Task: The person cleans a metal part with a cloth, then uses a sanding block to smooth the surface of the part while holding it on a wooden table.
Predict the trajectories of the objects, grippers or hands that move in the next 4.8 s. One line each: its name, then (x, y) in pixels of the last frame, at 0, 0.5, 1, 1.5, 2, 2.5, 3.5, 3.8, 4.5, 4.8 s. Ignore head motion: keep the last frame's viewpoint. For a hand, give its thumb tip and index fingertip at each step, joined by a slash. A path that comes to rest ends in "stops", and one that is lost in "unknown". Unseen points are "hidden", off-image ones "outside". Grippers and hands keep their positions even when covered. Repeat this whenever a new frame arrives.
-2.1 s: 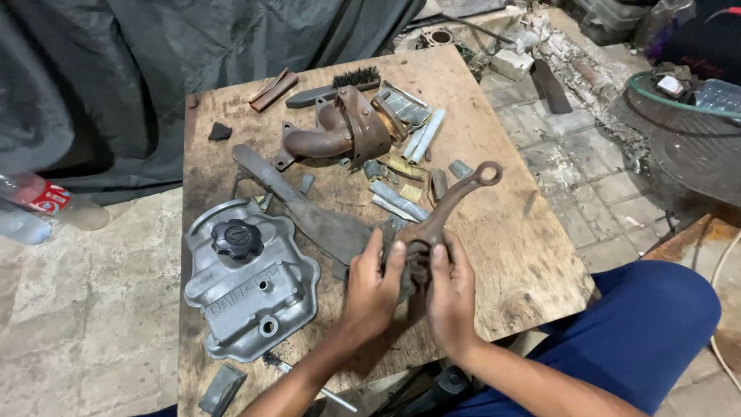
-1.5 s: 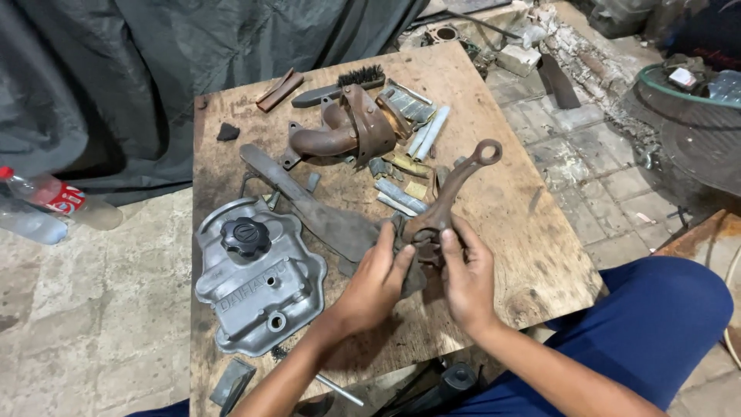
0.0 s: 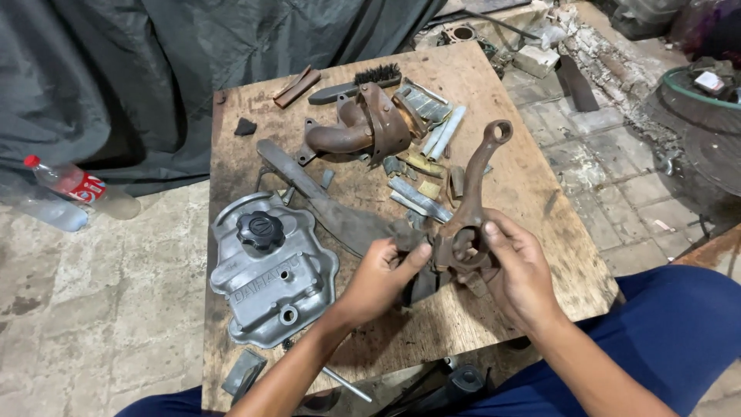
rusty connecting rod: (471, 203) (461, 215) (474, 209) (464, 217) (464, 226) (469, 225) (471, 205) (466, 211) (468, 215) (464, 220)
grey cleaning cloth: (368, 235) (399, 238) (405, 250) (389, 254) (380, 244) (385, 251) (404, 261) (397, 257) (400, 263) (397, 263)
left hand: (429, 245)/(431, 261) (376, 221)/(369, 243) (437, 268)/(429, 236) (412, 252)/(414, 286) (400, 246)/(420, 271) (411, 253)/(427, 265) (419, 259)/(398, 212) (423, 255)/(434, 262) (422, 259)/(375, 239) (423, 249)/(410, 273)
right hand: (491, 225)/(474, 214) (485, 222)/(475, 232) (487, 229)/(468, 223) (461, 252)/(442, 234) (450, 264)/(437, 243) (453, 260)/(444, 235) (471, 242)/(455, 220) (464, 244)/(457, 220) (458, 256)/(441, 239) (451, 262)/(443, 246)

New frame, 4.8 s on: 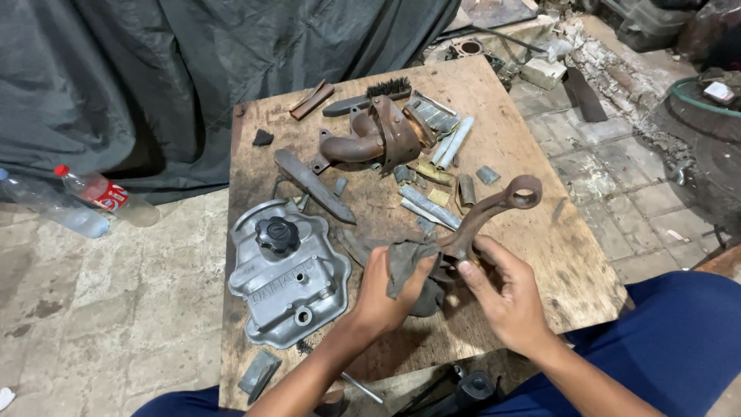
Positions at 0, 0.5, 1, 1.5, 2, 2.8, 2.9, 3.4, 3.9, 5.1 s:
rusty connecting rod: (472, 226) (466, 235) (457, 236) (473, 233) (472, 243) (464, 242) (463, 240) (458, 232) (443, 315) (417, 293)
grey cleaning cloth: (408, 266) (414, 278) (395, 260) (414, 283) (427, 313) (401, 296) (390, 290) (333, 218) stops
left hand: (433, 253)/(420, 276) (427, 274)/(420, 284) (420, 265)/(434, 282) (432, 277)/(442, 276) (467, 328)/(447, 316) (389, 264)/(382, 237) (372, 260)/(363, 221) (297, 204)/(294, 181) (419, 283)/(430, 264) (422, 299)/(394, 280)
right hand: (460, 267)/(452, 251) (462, 278)/(454, 250) (463, 283)/(448, 255) (495, 253)/(467, 249) (493, 270)/(461, 256) (460, 262)/(445, 239) (460, 260)/(447, 239) (456, 253)/(445, 231) (431, 314)/(418, 312) (481, 259)/(478, 261)

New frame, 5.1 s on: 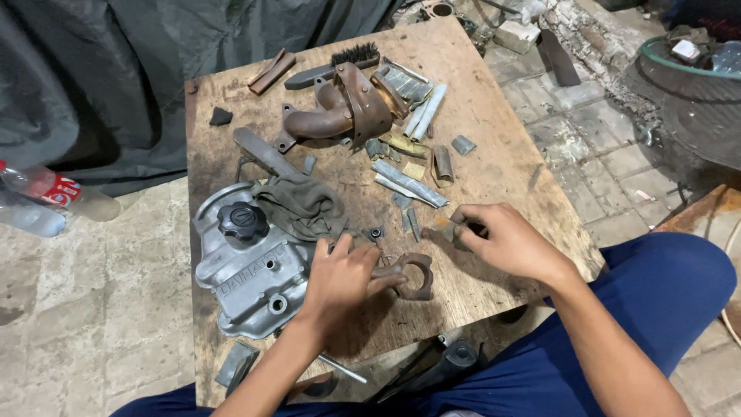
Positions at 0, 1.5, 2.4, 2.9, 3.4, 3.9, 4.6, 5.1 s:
rusty connecting rod: (394, 276) (384, 287) stops
grey cleaning cloth: (304, 206) (308, 196) (321, 222) (339, 234) (348, 229) (350, 221) (349, 226) (347, 227)
worn folded sandpaper piece: (454, 227) (418, 245) (408, 265) (402, 274) (411, 262) (414, 258) (413, 256) (415, 264)
left hand: (403, 278)/(374, 261) (342, 230)/(334, 226) (392, 257)/(371, 257) (383, 265)/(385, 286) (371, 247)/(374, 241) (390, 252)/(385, 233) (365, 245)/(365, 238) (399, 255)/(407, 249)
right hand: (460, 234)/(457, 236) (435, 253)/(417, 235) (410, 271)/(395, 259) (413, 268)/(395, 257) (429, 260)/(408, 250) (421, 261)/(407, 246) (426, 256)/(407, 239) (420, 261)/(402, 249)

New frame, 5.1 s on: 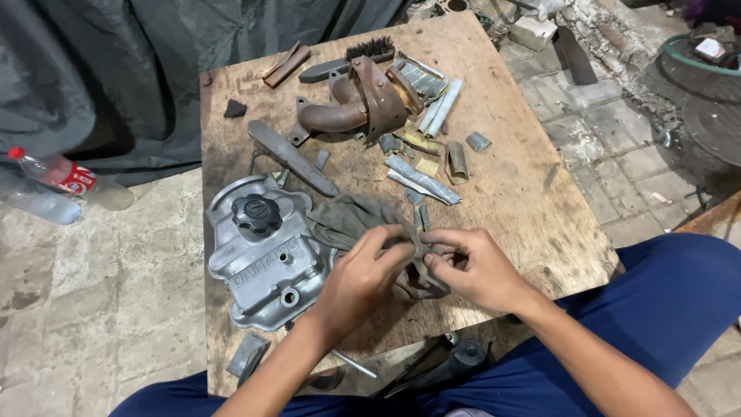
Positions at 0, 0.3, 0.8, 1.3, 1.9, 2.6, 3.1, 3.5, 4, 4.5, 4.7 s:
grey cleaning cloth: (359, 222) (349, 223) (363, 226) (355, 224) (356, 230) (347, 231) (358, 231) (366, 235) (366, 232) (363, 239) (376, 244)
left hand: (410, 252)/(419, 247) (403, 252)/(408, 243) (393, 245)/(399, 233) (408, 256)/(416, 248) (406, 256)/(412, 247) (408, 255)/(406, 237) (405, 256)/(402, 237) (397, 237)/(389, 228) (374, 218)/(362, 216) (376, 224)/(363, 219) (407, 252)/(394, 242)
right hand: (431, 259)/(413, 247) (429, 263)/(411, 248) (438, 248)/(421, 233) (435, 248)/(419, 232) (429, 251)/(417, 232) (422, 251)/(411, 235) (421, 251)/(412, 233) (425, 252)/(415, 234) (421, 256)/(406, 237) (416, 262)/(402, 238) (428, 249)/(415, 228)

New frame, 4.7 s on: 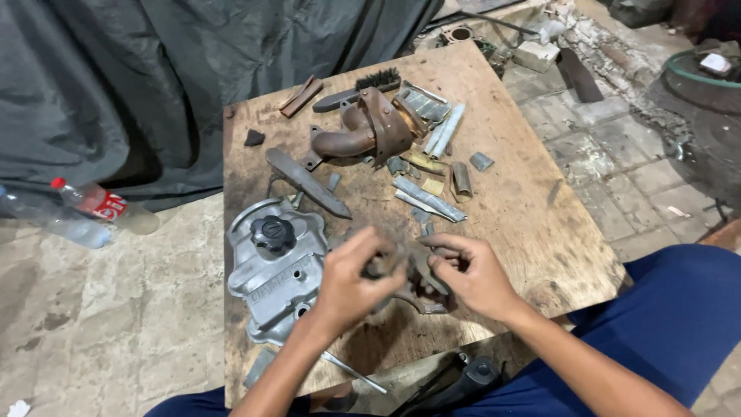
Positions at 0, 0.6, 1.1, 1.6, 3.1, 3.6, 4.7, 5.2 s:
worn folded sandpaper piece: (424, 264) (425, 280) (427, 283) (425, 282) (419, 242) (417, 249) (405, 264) (426, 253)
left hand: (409, 264)/(397, 255) (416, 266)/(403, 258) (424, 282)/(413, 263) (417, 285)/(413, 266) (415, 259)/(402, 253) (404, 254)/(392, 250) (395, 254)/(385, 247) (422, 266)/(409, 259)
right hand: (430, 261)/(417, 241) (427, 270)/(413, 249) (425, 268)/(415, 248) (426, 275)/(411, 256) (425, 255)/(418, 227) (424, 254)/(413, 244) (421, 270)/(416, 276) (430, 265)/(418, 268)

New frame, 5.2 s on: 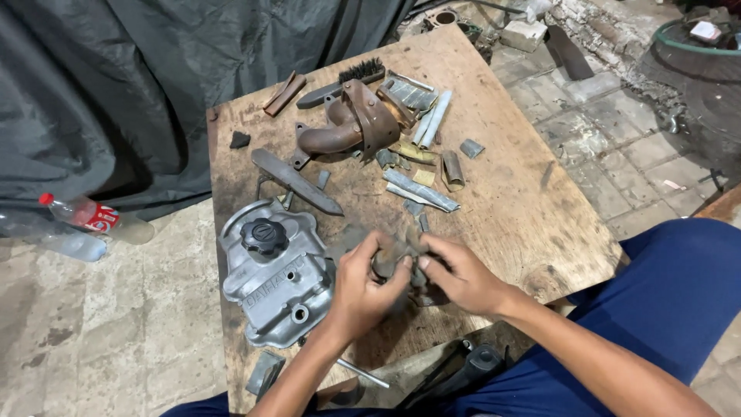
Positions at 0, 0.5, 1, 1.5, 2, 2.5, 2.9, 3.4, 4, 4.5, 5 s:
grey cleaning cloth: (382, 258) (380, 259) (371, 259) (360, 264) (374, 256) (387, 275) (388, 279) (386, 274) (391, 284) (354, 276) (322, 208)
worn folded sandpaper piece: (416, 249) (424, 277) (422, 261) (423, 273) (409, 311) (426, 283) (430, 286) (421, 289) (415, 264) (423, 268) (445, 233)
left hand: (411, 263)/(398, 257) (402, 266)/(399, 256) (414, 285)/(407, 270) (380, 255)/(365, 239) (392, 259)/(381, 253) (404, 291)/(397, 278) (417, 300)/(405, 283) (411, 276)/(403, 271) (421, 288)/(405, 286) (343, 231)/(336, 216) (331, 230)/(283, 173)
right hand: (421, 261)/(409, 265) (433, 274)/(415, 281) (430, 261)/(415, 263) (418, 267)/(398, 268) (415, 309)/(415, 327) (418, 272)/(431, 291) (419, 273)/(426, 289) (419, 277)/(424, 291) (423, 273)/(431, 287) (433, 269)/(429, 276) (450, 228)/(440, 215)

